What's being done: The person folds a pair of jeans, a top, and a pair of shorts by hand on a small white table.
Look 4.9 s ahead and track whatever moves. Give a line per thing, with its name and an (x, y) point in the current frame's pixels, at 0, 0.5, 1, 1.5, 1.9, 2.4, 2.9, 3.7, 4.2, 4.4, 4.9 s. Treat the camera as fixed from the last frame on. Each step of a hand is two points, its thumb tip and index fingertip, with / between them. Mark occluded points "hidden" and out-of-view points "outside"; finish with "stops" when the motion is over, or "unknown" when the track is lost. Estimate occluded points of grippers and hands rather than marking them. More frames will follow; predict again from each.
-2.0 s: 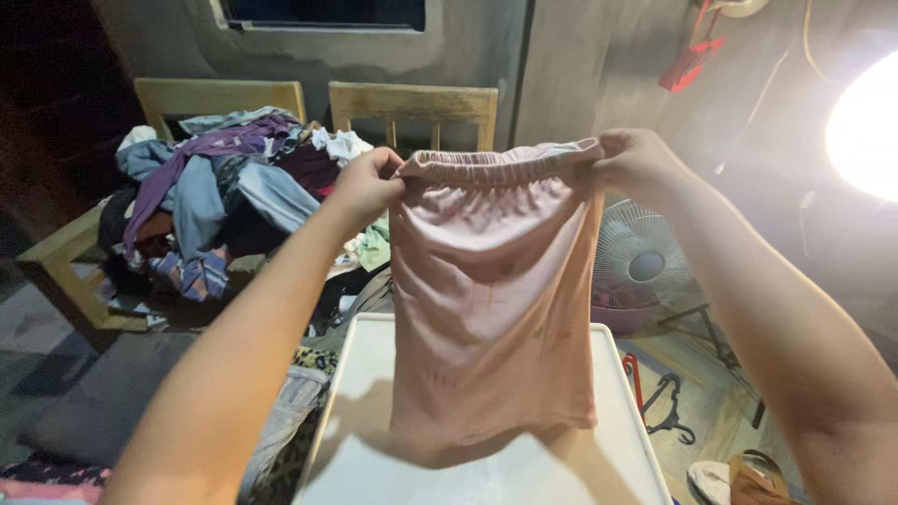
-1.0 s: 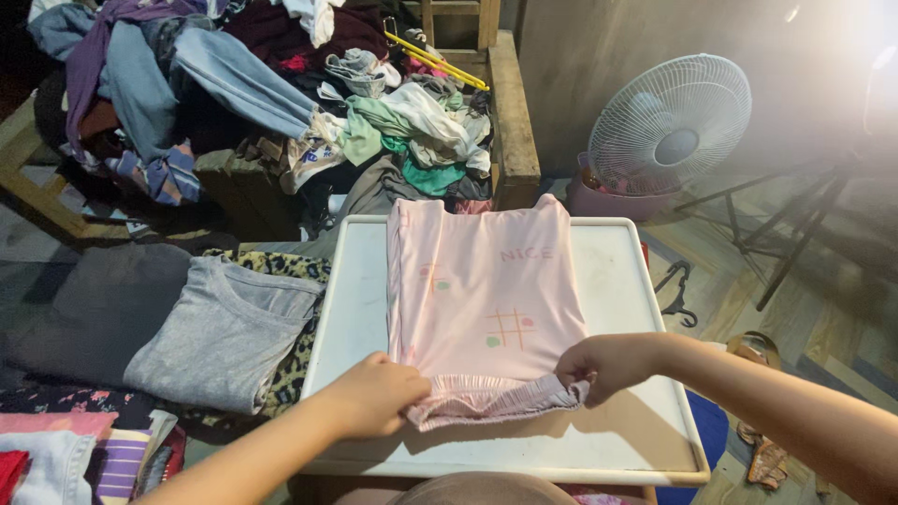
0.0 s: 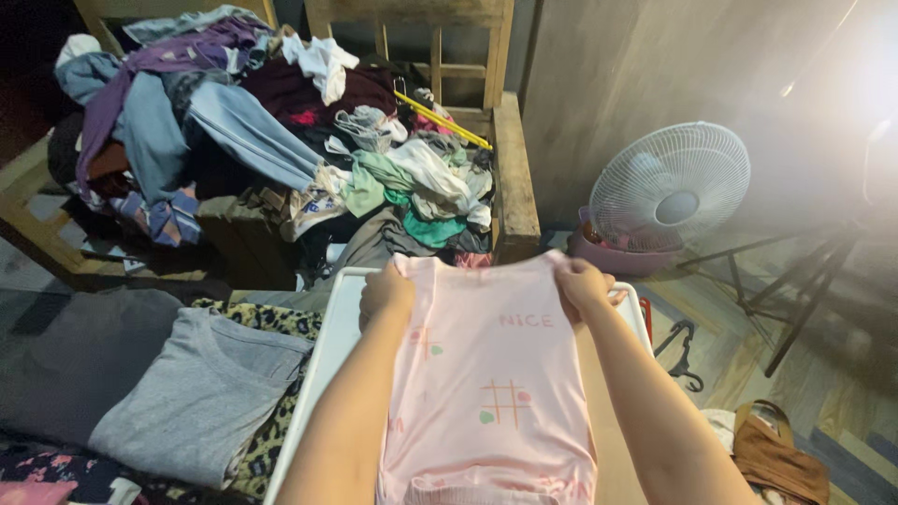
pink patterned shorts: (488, 382) (487, 375) (495, 378) (489, 375) (487, 382) (481, 386) (486, 378) (482, 323) (477, 371) (479, 359) (473, 322)
left hand: (406, 276)/(390, 271) (386, 264)/(380, 264) (395, 262)/(392, 264) (416, 255)/(406, 250) (404, 260)/(382, 256) (389, 288)/(379, 276) (393, 446)/(403, 428) (395, 360)/(390, 337) (382, 461)/(384, 436) (387, 386)/(394, 371) (395, 331)/(392, 327)
right hand: (558, 264)/(562, 268) (568, 248)/(573, 250) (567, 260)/(587, 251) (566, 264)/(571, 264) (564, 263)/(571, 261) (563, 270)/(570, 261) (600, 494)/(540, 463) (581, 331)/(574, 327) (611, 416)/(599, 408) (592, 369)/(581, 363) (549, 309)/(559, 288)

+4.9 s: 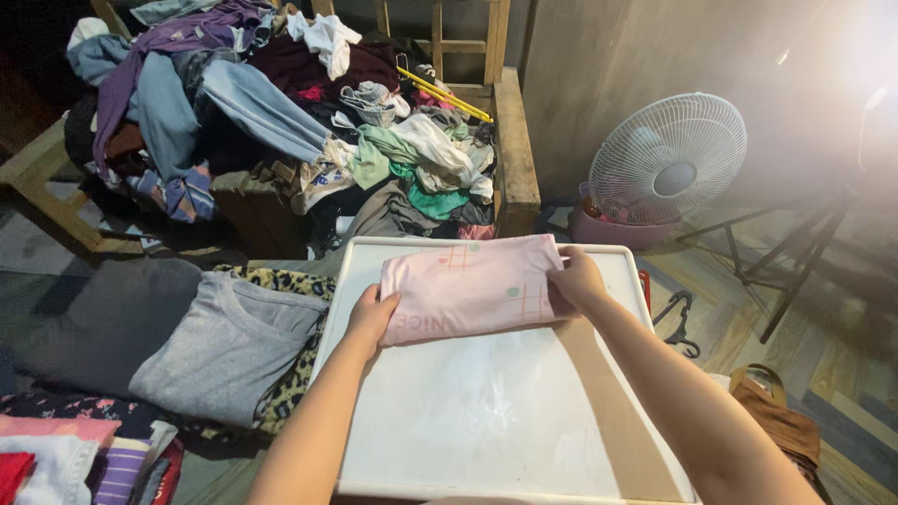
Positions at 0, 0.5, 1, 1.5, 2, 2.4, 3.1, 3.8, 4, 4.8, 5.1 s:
pink patterned shorts: (474, 288) (483, 291) (473, 295) (461, 283) (363, 218) (134, 233) outside (90, 234) (186, 288) (145, 317) (134, 324)
left hand: (400, 296)/(397, 293) (400, 298)/(391, 295) (404, 301)/(394, 301) (403, 297)/(395, 300) (340, 304)/(375, 305) outside unknown
right hand: (546, 274)/(555, 255) (420, 306)/(419, 272) (530, 281)/(555, 252) (508, 247)/(498, 246) (334, 155)/(310, 141) (146, 138)/(136, 150) outside (106, 171)/(117, 153) (171, 191)/(175, 179) (404, 304)/(411, 286) (414, 287)/(411, 260)

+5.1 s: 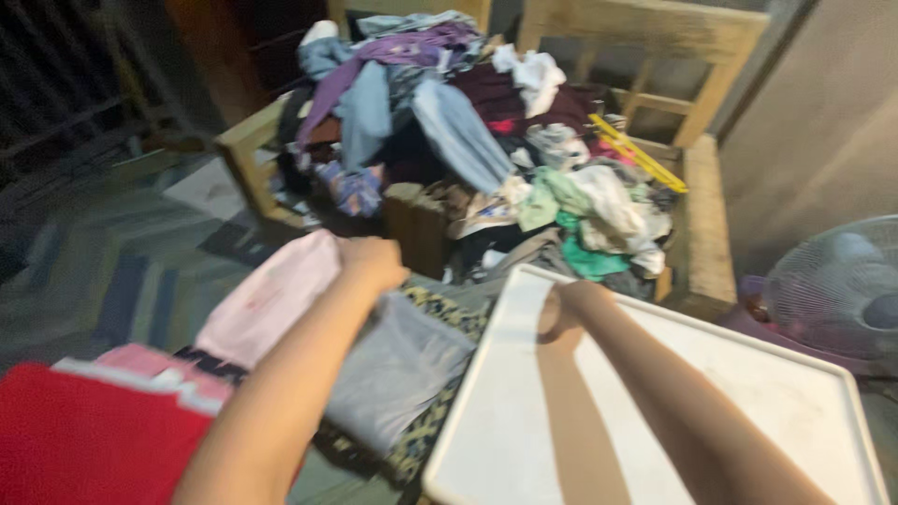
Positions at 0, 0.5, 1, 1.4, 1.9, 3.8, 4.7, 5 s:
gray drawstring shorts: (530, 255) (530, 255) (509, 269) (588, 215) (638, 163) (701, 60) (644, 336) (602, 385)
left hand: (403, 278)/(389, 264) (548, 338)/(535, 267) (556, 324)/(540, 257) (552, 323)/(540, 257) (543, 330)/(533, 261) outside (502, 252)/(494, 243) (521, 347)/(488, 309)
right hand: (541, 338)/(542, 307) (559, 299)/(551, 288) (532, 279)/(541, 285) (630, 163)/(626, 169) (699, 58)/(695, 52) (642, 93)/(651, 94) (722, 294)/(710, 299) (693, 413)/(688, 380)

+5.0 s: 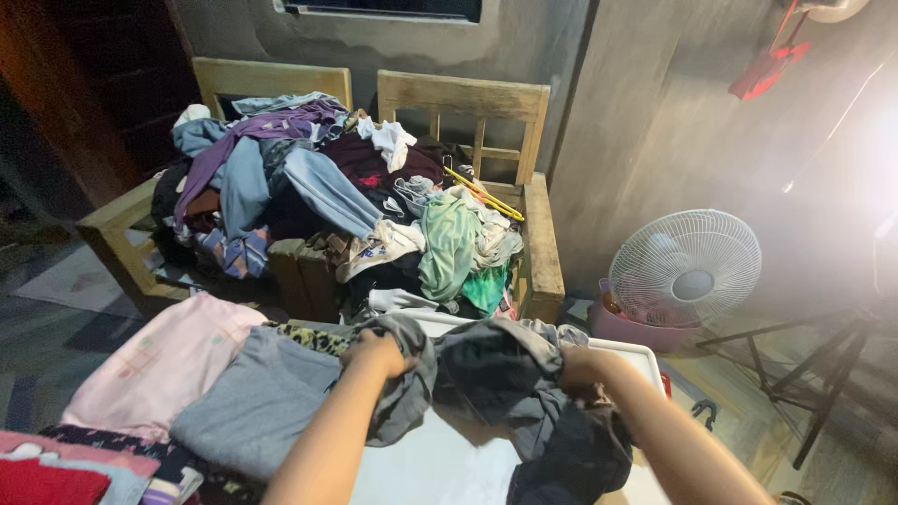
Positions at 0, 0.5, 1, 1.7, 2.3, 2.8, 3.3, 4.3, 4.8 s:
gray drawstring shorts: (491, 386) (487, 395) (514, 387) (564, 385) (534, 408) (537, 413) (525, 379) (510, 386) (508, 394)
left hand: (417, 363)/(388, 337) (394, 400)/(368, 402) (368, 311)/(361, 318) (545, 302)/(544, 280) (604, 284)/(613, 289) (594, 335)/(604, 323) (458, 316)/(436, 299) (490, 257)/(495, 268) (574, 245)/(572, 249)
right hand: (565, 394)/(562, 371) (564, 387)/(560, 364) (605, 359)/(593, 327) (644, 242)/(602, 231) (540, 342)/(529, 331) (520, 369)/(510, 363) (624, 248)/(620, 259) (606, 322)/(598, 313) (524, 346)/(514, 340)

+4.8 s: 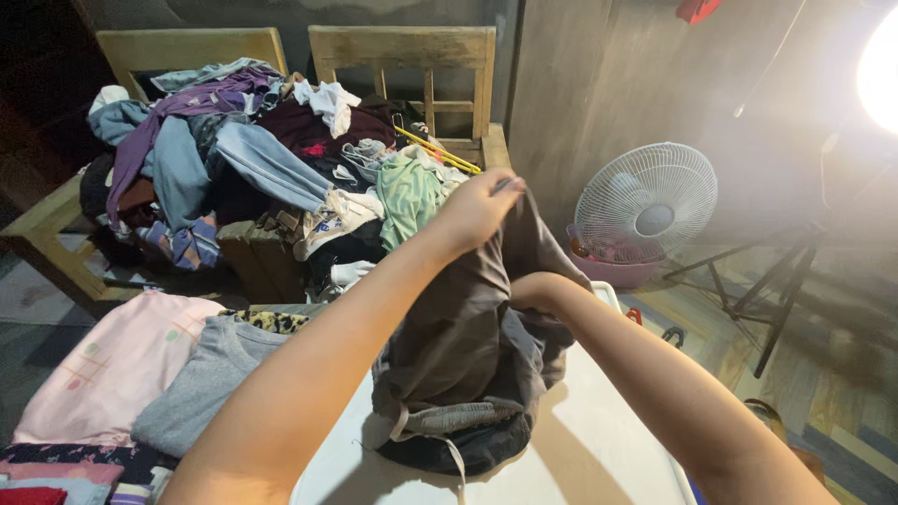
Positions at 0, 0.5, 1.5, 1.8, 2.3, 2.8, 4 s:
gray drawstring shorts: (470, 344) (483, 309) (467, 339) (464, 359) (463, 340) (467, 331) (480, 331)
left hand: (519, 185)/(519, 189) (425, 218)/(421, 220) (450, 212)/(451, 204) (472, 247)/(480, 250) (440, 232)/(424, 242) (480, 226)/(458, 218) (438, 270)/(447, 236)
right hand: (483, 294)/(474, 290) (566, 117)/(565, 107) (485, 248)/(479, 249) (448, 284)/(442, 281) (515, 230)/(522, 227) (530, 195)/(526, 164) (493, 270)/(484, 275)

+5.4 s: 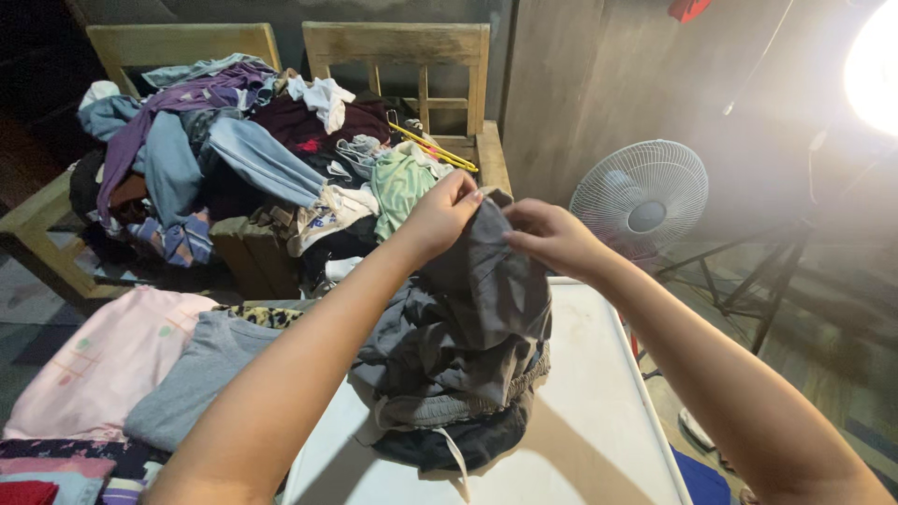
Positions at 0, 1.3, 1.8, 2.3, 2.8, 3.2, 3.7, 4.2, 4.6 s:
gray drawstring shorts: (463, 337) (437, 322) (466, 332) (472, 325) (475, 279) (469, 319) (474, 377) (477, 346) (480, 373)
left hand: (480, 194)/(476, 200) (277, 321)/(283, 317) (353, 281)/(331, 274) (401, 306)/(406, 308) (267, 206)/(273, 190) (300, 207)/(324, 213) (440, 318)/(427, 309) (509, 394)/(496, 395) (451, 320)/(443, 317)
right hand: (508, 241)/(497, 227) (495, 278)/(490, 281) (608, 292)/(616, 301) (485, 290)/(491, 260) (600, 184)/(591, 190) (586, 242)/(582, 245) (503, 291)/(512, 294) (517, 214)/(513, 219) (473, 284)/(476, 296)

